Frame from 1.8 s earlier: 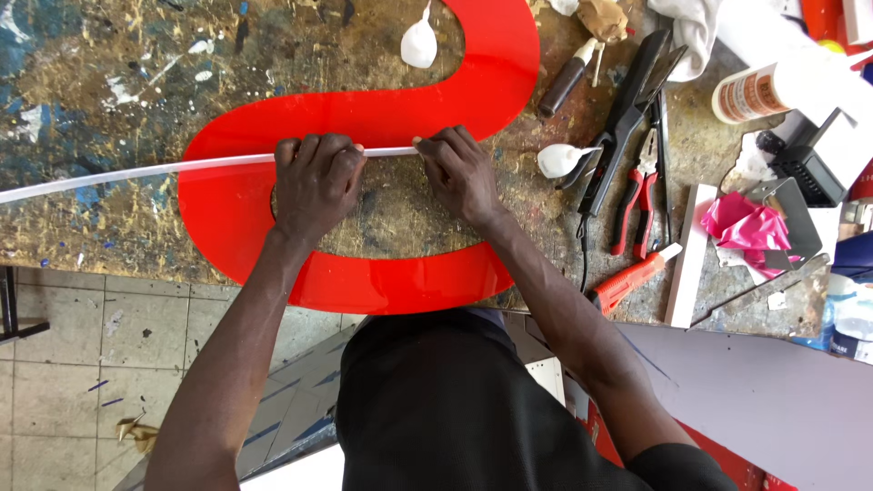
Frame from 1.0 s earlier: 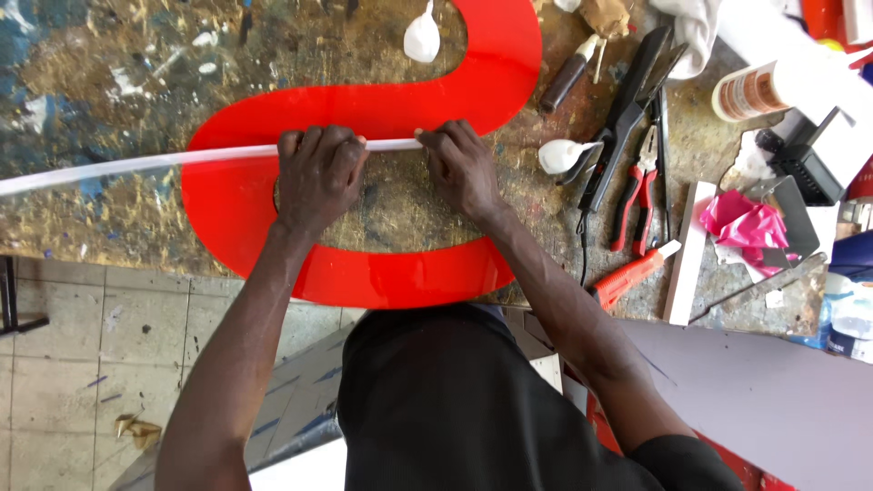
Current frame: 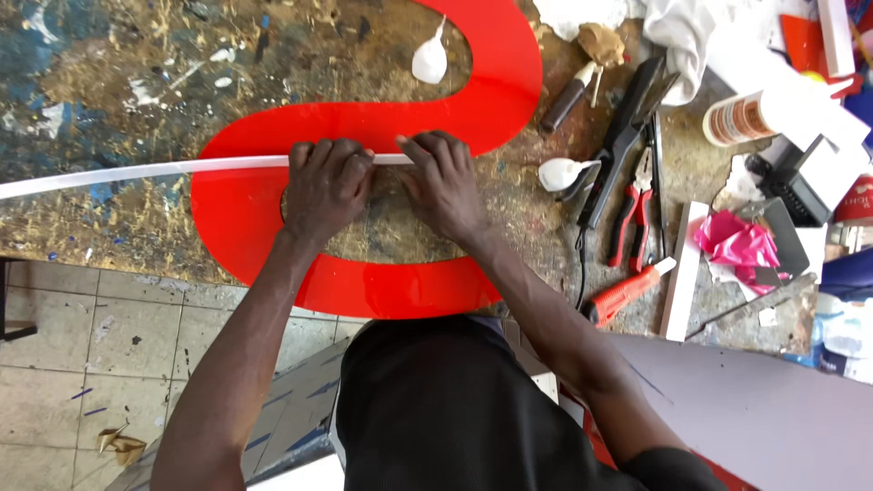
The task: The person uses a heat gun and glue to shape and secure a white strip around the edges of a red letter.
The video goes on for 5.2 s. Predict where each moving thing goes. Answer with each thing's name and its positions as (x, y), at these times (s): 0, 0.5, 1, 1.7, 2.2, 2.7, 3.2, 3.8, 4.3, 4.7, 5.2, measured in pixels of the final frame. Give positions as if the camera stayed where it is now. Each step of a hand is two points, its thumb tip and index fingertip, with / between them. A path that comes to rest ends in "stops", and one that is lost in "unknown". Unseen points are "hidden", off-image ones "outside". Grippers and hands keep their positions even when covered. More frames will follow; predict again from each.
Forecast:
long white plastic strip: (225, 164) (226, 168) (242, 163) (199, 172) (197, 173) (209, 169) (218, 168) (233, 168) (238, 171) (237, 166) (237, 163)
small white glue bottle: (430, 60) (430, 60) (430, 60) (430, 60) (430, 60) (430, 60) (430, 60) (423, 87) (388, 92) (381, 95) (364, 95)
left hand: (376, 157)/(365, 165) (374, 161)/(365, 166) (377, 162)/(370, 162) (380, 164)/(374, 164) (325, 167)/(311, 158) (328, 165)/(330, 161) (324, 166)/(328, 163) (326, 178)/(325, 183) (327, 178)/(328, 180) (314, 169)/(329, 172) (320, 166)/(330, 169)
right hand: (400, 169)/(398, 137) (405, 163)/(415, 128) (481, 164)/(476, 153) (454, 160)/(453, 127) (456, 162)/(438, 144) (451, 159)/(438, 147) (432, 83)/(456, 38) (415, 88)/(422, 75) (370, 98)/(371, 83) (363, 100)/(362, 85) (348, 104)/(343, 85)

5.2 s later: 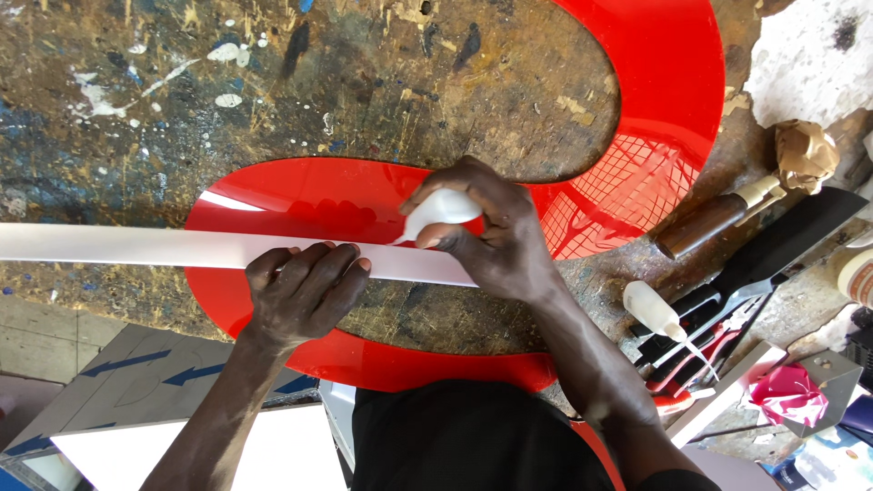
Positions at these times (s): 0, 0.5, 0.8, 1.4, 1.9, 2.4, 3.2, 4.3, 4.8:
long white plastic strip: (239, 250) (245, 247) (238, 247) (202, 257) (164, 262) (127, 289) (186, 307) (165, 264) (105, 298)
small white glue bottle: (441, 211) (503, 205) (497, 206) (558, 221) (530, 133) stops
black hair straightener: (747, 277) (747, 277) (747, 277) (747, 277) (747, 277) (747, 277) (747, 277) (752, 308) outside
left hand: (354, 253)/(367, 264) (361, 253)/(360, 264) (359, 249)/(357, 263) (351, 252)/(356, 269) (351, 247)/(354, 249) (323, 256)/(300, 240) (332, 255)/(311, 242) (318, 237)/(312, 229) (304, 266)/(304, 256)
right hand: (416, 234)/(414, 197) (489, 218)/(486, 188) (483, 218)/(482, 188) (551, 245)/(564, 180) (547, 187)/(593, 146) (426, 278)/(424, 283) (441, 341)/(447, 301) (731, 351)/(728, 338) outside

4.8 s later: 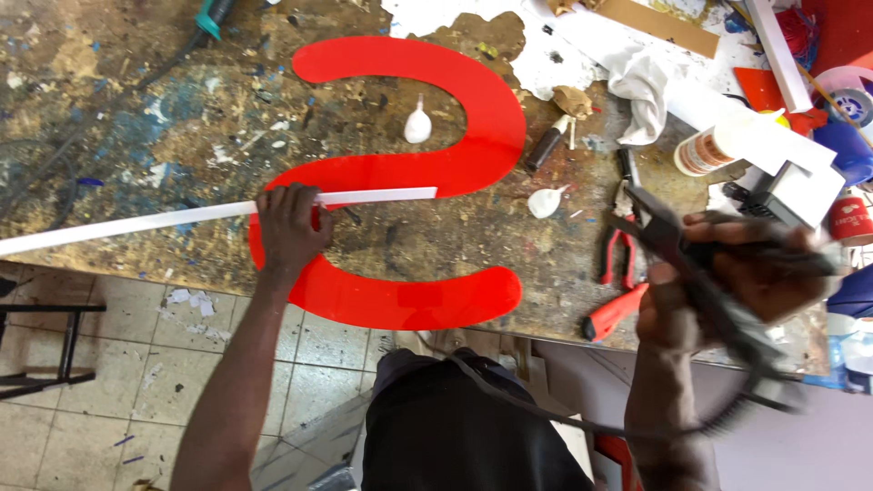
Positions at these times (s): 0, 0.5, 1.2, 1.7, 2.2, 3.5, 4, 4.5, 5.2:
long white plastic strip: (218, 211) (166, 214) (181, 215) (199, 209) (193, 209) (190, 207) (175, 197) (177, 212) (191, 224)
red acrylic letter S: (391, 170) (391, 170) (391, 170) (391, 170) (391, 170) (391, 170) (339, 177) (343, 187) (428, 165)
black hair straightener: (696, 273) (379, 147) (361, 163) (347, 151) (352, 151) (355, 149) (345, 148) (361, 156) (349, 174)
left hand: (318, 202)/(317, 193) (317, 207)/(319, 186) (313, 205)/(319, 191) (328, 203)/(320, 188) (325, 198)/(321, 189) (317, 200)/(320, 192) (373, 339)/(389, 289) (395, 338)/(402, 302) (410, 341)/(413, 312)
right hand: (748, 272)/(790, 231) (341, 122)/(378, 82) (317, 139)/(340, 142) (297, 135)/(317, 140) (308, 133)/(323, 137) (308, 139)/(312, 125) (300, 138)/(304, 122) (314, 143)/(321, 127) (299, 168)/(310, 168)

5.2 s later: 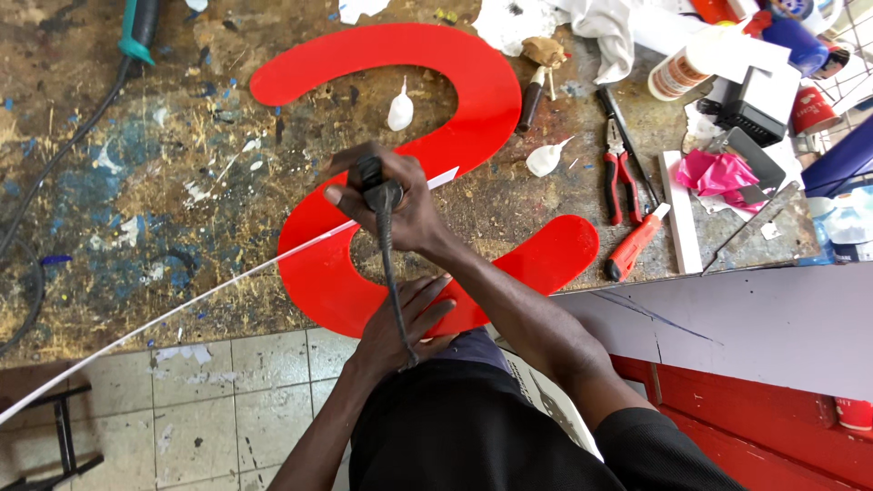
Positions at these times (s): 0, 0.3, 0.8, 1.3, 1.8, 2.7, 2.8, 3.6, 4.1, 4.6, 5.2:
long white plastic strip: (232, 281) (215, 295) (205, 300) (224, 270) (257, 239) (233, 274) (235, 275) (228, 282) (227, 292) (227, 290) (243, 271)
red acrylic letter S: (423, 154) (415, 146) (347, 173) (372, 146) stops
black hair straightener: (374, 184) (377, 178) (392, 146) (394, 109) (414, 91) (422, 112) (418, 114) (416, 116) (413, 122) (414, 121) (471, 102)
left hand: (456, 333)/(452, 305) (456, 316)/(456, 286) (451, 301)/(440, 271) (350, 191)/(342, 186) (353, 192)/(330, 182) (349, 196)/(333, 190) (348, 198)/(336, 192) (341, 195)/(342, 198) (339, 199)/(340, 194) (345, 200)/(344, 195) (347, 198)/(345, 191)
right hand: (326, 191)/(339, 188) (332, 186)/(340, 183) (352, 150)/(350, 134) (355, 113)/(357, 86) (380, 107)/(381, 80) (386, 110)/(392, 89) (384, 111)/(391, 91) (386, 110)/(392, 88) (387, 112)/(391, 94) (387, 114)/(393, 90) (437, 123)/(436, 85)

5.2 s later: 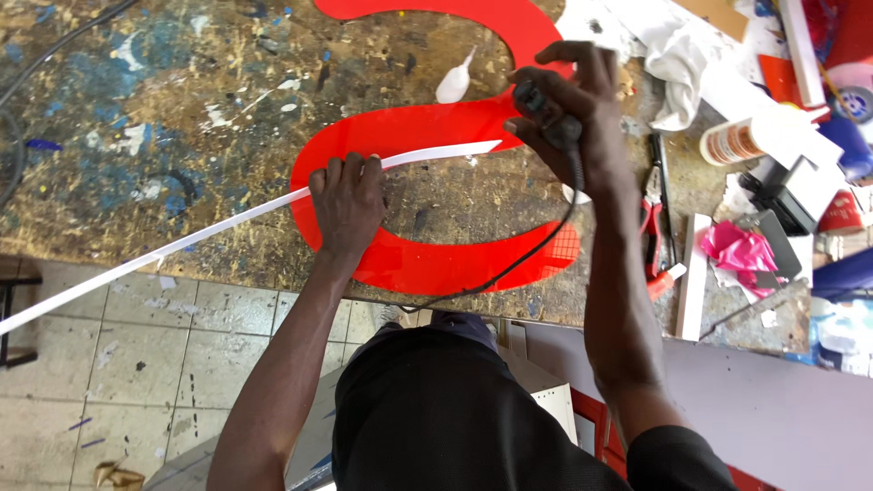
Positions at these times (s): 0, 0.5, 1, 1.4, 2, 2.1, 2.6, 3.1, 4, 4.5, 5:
long white plastic strip: (245, 215) (255, 213) (252, 214) (254, 211) (235, 222) (235, 223) (222, 229) (247, 216) (254, 214) (265, 211) (281, 200)
black hair straightener: (543, 109) (542, 126) (542, 126) (542, 126) (542, 126) (542, 126) (542, 126) (542, 126) (542, 126) (575, 124) (736, 127)
brown spray bottle: (583, 124) (583, 124) (564, 115) (543, 105) (452, 104) (444, 106) (439, 111) (595, 87) (566, 176) stops
right hand: (501, 121)/(512, 80) (541, 171)/(517, 145) (586, 104)/(609, 96) (525, 126)/(550, 84) (442, 95)/(459, 125) (427, 91)/(446, 121) (421, 99)/(440, 114) (574, 86)/(596, 59) (524, 187)/(505, 166) (527, 173)/(530, 172) (715, 164)/(734, 167)

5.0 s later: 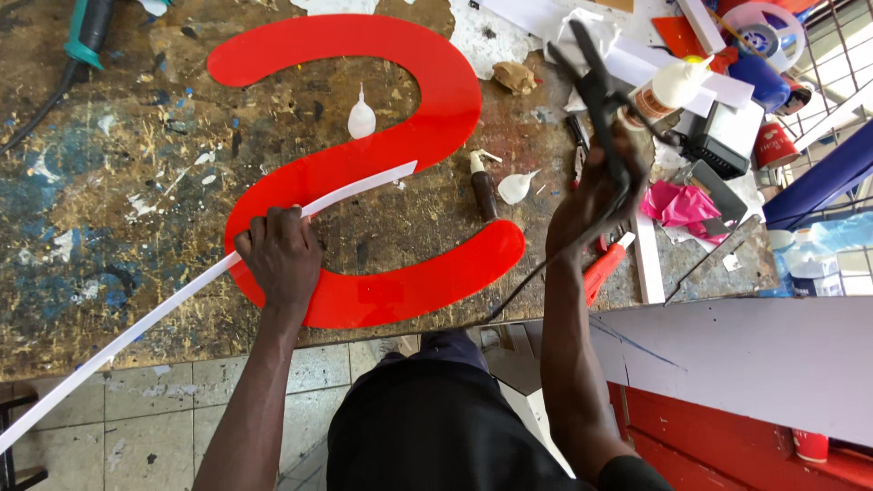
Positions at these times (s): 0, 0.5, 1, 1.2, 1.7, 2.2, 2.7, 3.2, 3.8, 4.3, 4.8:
long white plastic strip: (211, 274) (196, 285) (185, 291) (184, 293) (175, 298) (161, 303) (142, 310) (152, 297) (200, 267) stops
black hair straightener: (604, 109) (564, 115) (568, 139) (556, 148) stops
teal heat gun: (90, 27) (90, 27) (90, 27) (90, 27) (90, 27) (90, 27) (90, 27) (90, 27) (90, 27) outside outside
left hand: (304, 218)/(299, 219) (303, 219)/(299, 218) (300, 219)/(298, 221) (303, 218)/(299, 220) (302, 217)/(300, 219) (303, 216)/(301, 222) (303, 220)/(302, 222) (307, 224)/(296, 213) (158, 65)/(94, 37) (136, 43)/(110, 58) (239, 143)/(204, 100)
right hand: (596, 147)/(615, 146) (545, 170)/(572, 139) (556, 218)/(560, 192) (566, 232)/(563, 204) (424, 228)/(413, 214) (367, 208)/(349, 178) (360, 204)/(347, 180) (318, 207)/(307, 197) (248, 159)/(238, 120) (251, 139)/(223, 127) (228, 93)/(185, 49)

